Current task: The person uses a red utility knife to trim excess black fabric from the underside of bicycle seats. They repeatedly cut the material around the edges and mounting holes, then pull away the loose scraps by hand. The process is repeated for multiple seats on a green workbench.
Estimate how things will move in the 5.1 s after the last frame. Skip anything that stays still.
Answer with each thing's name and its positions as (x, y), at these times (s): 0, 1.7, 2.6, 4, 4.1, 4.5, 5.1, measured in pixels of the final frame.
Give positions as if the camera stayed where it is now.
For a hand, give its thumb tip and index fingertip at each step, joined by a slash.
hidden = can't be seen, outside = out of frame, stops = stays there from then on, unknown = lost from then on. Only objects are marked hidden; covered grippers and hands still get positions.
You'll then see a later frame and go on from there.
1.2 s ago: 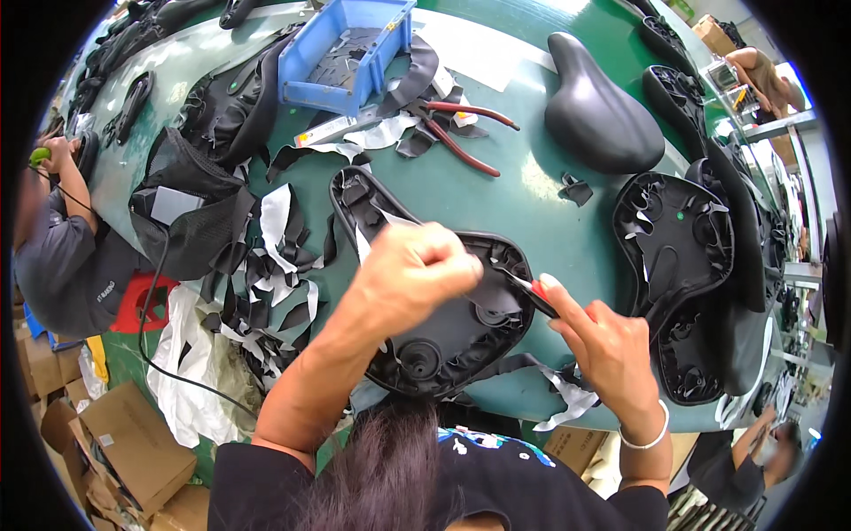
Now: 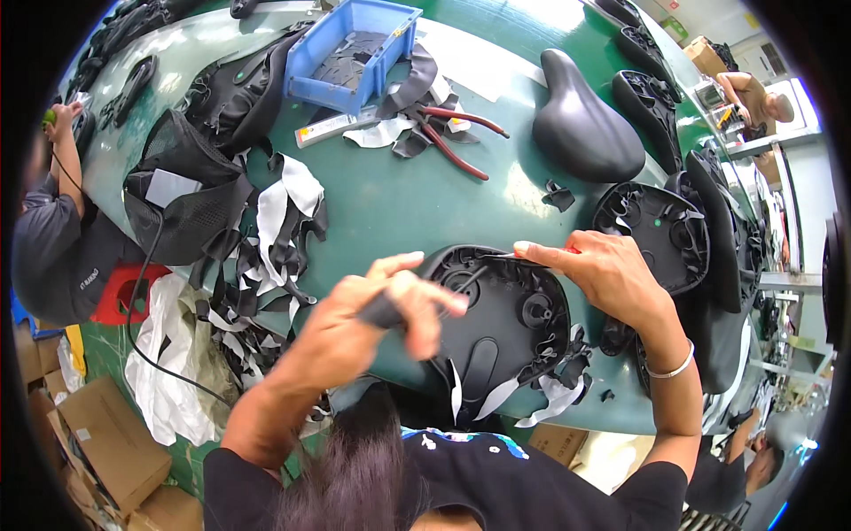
red utility knife: (565, 252) (587, 259) (540, 315) (576, 295) (557, 299) (535, 349) (591, 274)
black bicycle seat: (489, 321) (489, 321) (461, 302) hidden hidden hidden hidden
black bicycle seat: (648, 110) (648, 110) (648, 110) (468, 287) (469, 291) (459, 300) (454, 319)
black fabric strip: hidden hidden hidden hidden hidden (520, 310) (537, 287)
left hand: (412, 288)/(423, 346) (489, 321)/(457, 306) (421, 215)/(391, 221) (492, 203)/(479, 188) (503, 209)/(475, 193) (464, 222)/(439, 211) (436, 288)/(429, 240)
right hand: (568, 265)/(530, 246) (568, 282)/(585, 249) (535, 332)/(542, 313) (567, 319)/(576, 274) (574, 325)/(566, 288) (533, 382)/(543, 342) (557, 312)/(584, 269)

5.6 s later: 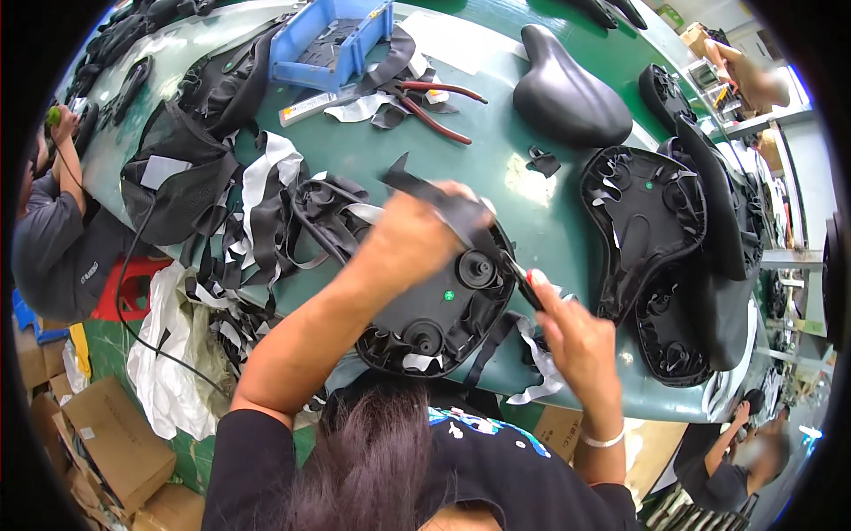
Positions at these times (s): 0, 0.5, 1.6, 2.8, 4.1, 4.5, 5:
red utility knife: (527, 284) (514, 265) (567, 302) outside (565, 291) (562, 281) (538, 301)
black bicycle seat: (428, 289) (419, 255) (464, 310) outside hidden hidden hidden
black bicycle seat: hidden hidden hidden outside (412, 229) (411, 219) (415, 223)
black fabric strip: (439, 199) (449, 167) (528, 285) (460, 194) hidden hidden hidden
left hand: (472, 221)/(477, 223) (457, 153)/(439, 153) (547, 274)/(541, 262) (507, 121)/(501, 112) (384, 147)/(379, 128) (498, 226)/(469, 234) (471, 229)/(465, 242)
right hand: (537, 320)/(535, 277) (528, 304)/(526, 258) (583, 338)/(579, 296) outside (542, 305)/(549, 286) (547, 303)/(560, 271) (554, 327)/(545, 282)

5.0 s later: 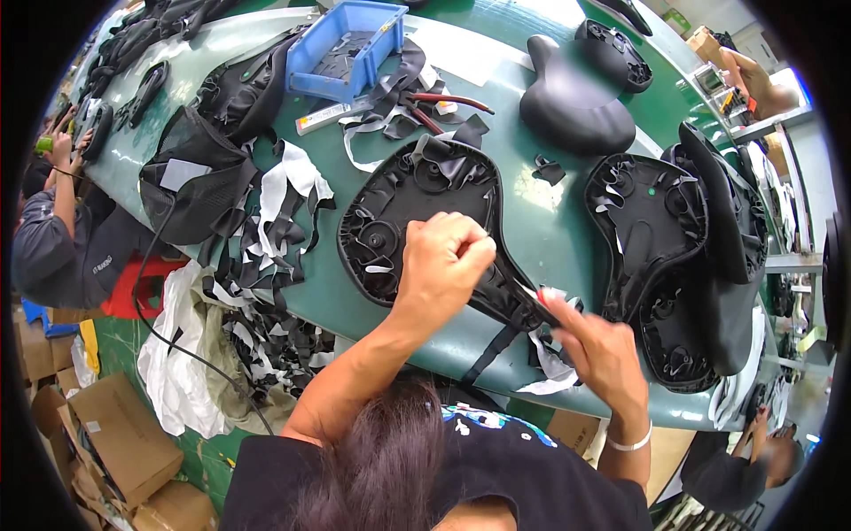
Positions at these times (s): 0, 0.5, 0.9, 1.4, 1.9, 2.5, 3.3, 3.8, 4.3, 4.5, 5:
red utility knife: (544, 305) (498, 326) (554, 278) (548, 270) (562, 324) (568, 264) (529, 291) (544, 252) (564, 282) (566, 341) (565, 262)
black bicycle seat: (428, 228) (425, 230) (449, 278) (430, 257) (416, 286) (428, 289) (435, 251) (467, 305) stops
black fabric strip: hidden hidden hidden hidden (502, 288) (491, 250) (482, 185) (348, 266) (539, 232) (478, 171) (448, 180)
left hand: (480, 234)/(475, 247) (413, 263)/(409, 259) (412, 208)/(388, 194) (433, 177)/(431, 178) (370, 231)/(372, 216) (500, 261)/(490, 251) (458, 135)/(449, 143) (189, 220)/(263, 298) (538, 200)/(526, 212) (406, 47)/(433, 72) (422, 175)/(419, 155)
right hand: (559, 331)/(551, 286) (509, 340)/(514, 312) (546, 298)/(555, 276) (567, 299)/(548, 256) (535, 344)/(557, 304) (546, 294)/(567, 247) (536, 318)/(544, 272) (577, 279)/(551, 243) (583, 309)/(570, 263) (561, 368)/(573, 324) (535, 280)/(574, 242)

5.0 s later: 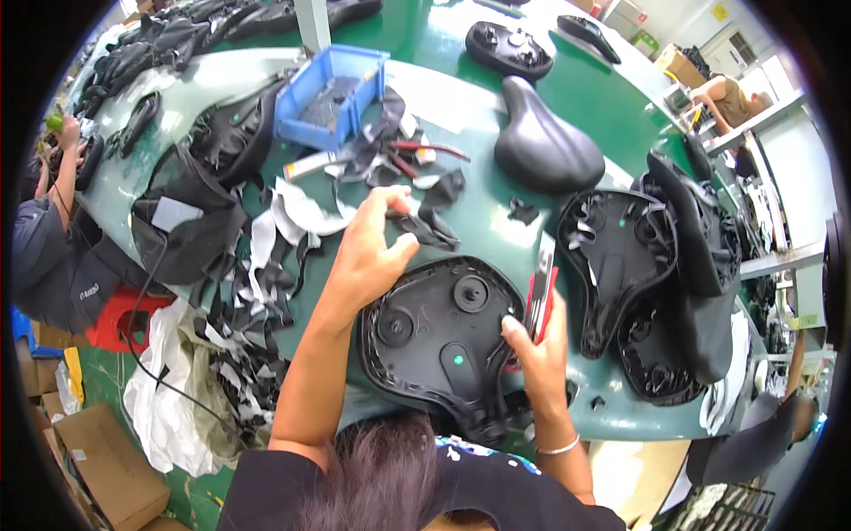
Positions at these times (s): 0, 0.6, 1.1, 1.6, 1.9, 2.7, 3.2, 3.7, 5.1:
red utility knife: (540, 295) (502, 73) (532, 75) (515, 344) (535, 304) (556, 266) (555, 332) (521, 362) (544, 300)
black bicycle seat: (445, 339) (543, 61) stops
black bicycle seat: (508, 49) (476, 35) (480, 36) (442, 290) (440, 294) (437, 333) (440, 337) (452, 336) (443, 328)
black fabric strip: hidden hidden hidden hidden hidden (516, 296) (484, 295) (478, 306) hidden
left hand: (401, 222)/(398, 203) (459, 209)/(452, 213) (454, 187)/(448, 194) (426, 215)/(417, 211) (465, 217)/(448, 207) (371, 283)/(325, 246) (486, 323)/(460, 325) (460, 256)/(475, 252) (455, 260)/(442, 247)
right hand: (512, 314)/(547, 275) (503, 50)/(505, 45) (524, 66)/(518, 66) (515, 368)/(521, 338) (552, 332)/(542, 297) (537, 293)/(548, 261) (557, 347)/(565, 307) (528, 395)/(535, 356) (523, 330)/(557, 284)

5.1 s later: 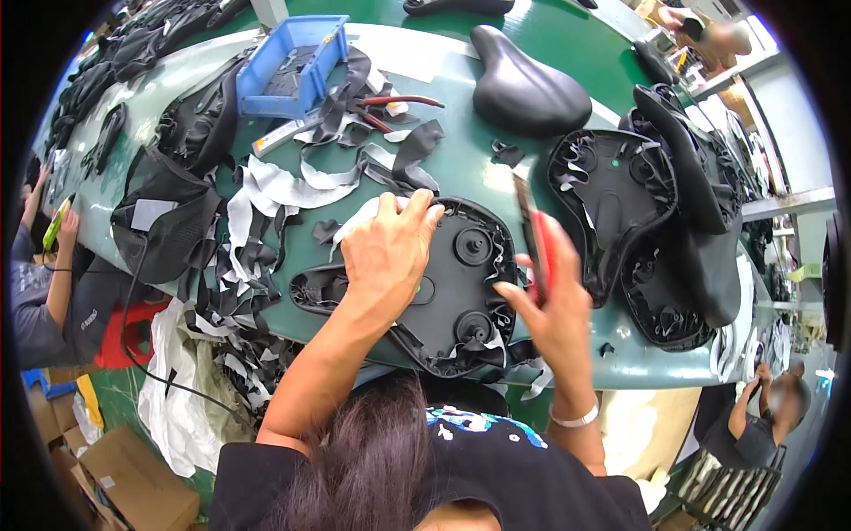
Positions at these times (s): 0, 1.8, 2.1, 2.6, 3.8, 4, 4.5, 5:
red utility knife: (536, 246) (549, 336) (605, 262) (544, 101) (511, 307) (528, 341) (572, 234) (484, 269)
black bicycle seat: (432, 285) (458, 318) (437, 282) outside outside outside outside hidden
black bicycle seat: (527, 90) (527, 90) (527, 90) (527, 90) (424, 270) (411, 293) (390, 303) (392, 308)
black fabric strip: hidden (434, 187) (397, 208) hidden hidden hidden hidden hidden
left hand: (437, 212)/(422, 200) (379, 108)/(400, 116) (410, 206)/(395, 217) (445, 282)/(452, 266) (398, 223)/(397, 205) (373, 260)/(367, 235) (370, 267)/(339, 218) (401, 235)/(379, 237)
right hand: (518, 280)/(549, 227) (550, 358)/(557, 317) (581, 283)/(593, 261) (533, 97)/(536, 96) (516, 348)/(518, 301) (520, 353)/(535, 311) (558, 283)/(563, 233) (524, 305)/(487, 266)

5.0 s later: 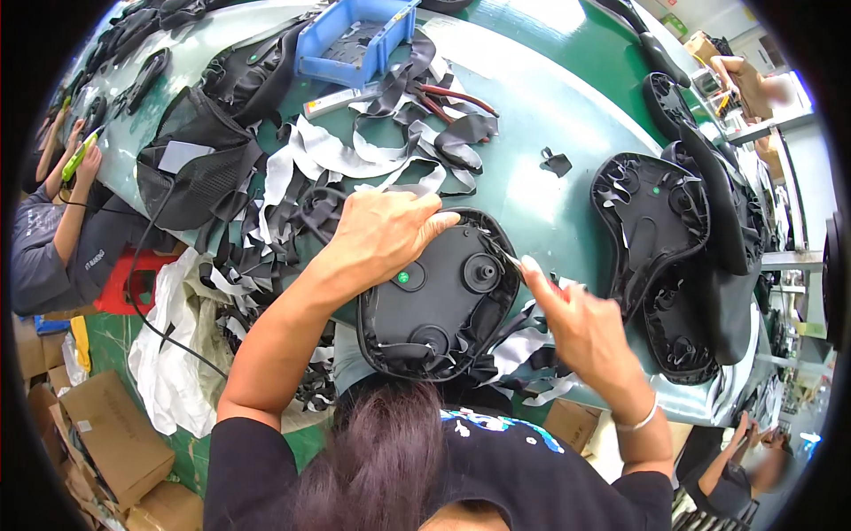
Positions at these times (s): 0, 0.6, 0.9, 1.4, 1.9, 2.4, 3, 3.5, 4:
red utility knife: (524, 269) (517, 238) (600, 240) (534, 254) (527, 243) (560, 310) (698, 190) (640, 107) (601, 234)
black bicycle seat: (425, 292) (435, 306) (440, 269) (445, 247) (468, 313) (468, 313) (484, 74) outside outside
black bicycle seat: (668, 105) (668, 105) (668, 105) (668, 105) (668, 105) (668, 105) (668, 105) (637, 71) (505, 180)
black fabric strip: hidden hidden (538, 255) (494, 203) (436, 231) (500, 227) hidden hidden hidden
left hand: (449, 220)/(424, 219) (439, 235)/(412, 237) (459, 218)/(453, 194) (472, 187)/(475, 186) (328, 157)/(364, 205) (519, 164)/(519, 198) (427, 88)/(433, 104) (531, 149)/(522, 146) (474, 99)/(500, 121)
right hand: (556, 311)/(528, 266) (513, 266)/(526, 215) (571, 262)/(585, 217) (547, 291)/(544, 243) (562, 274)/(535, 236) (571, 346)/(570, 301) (667, 187)/(683, 171) (627, 93)/(636, 97) (577, 245)/(582, 224)

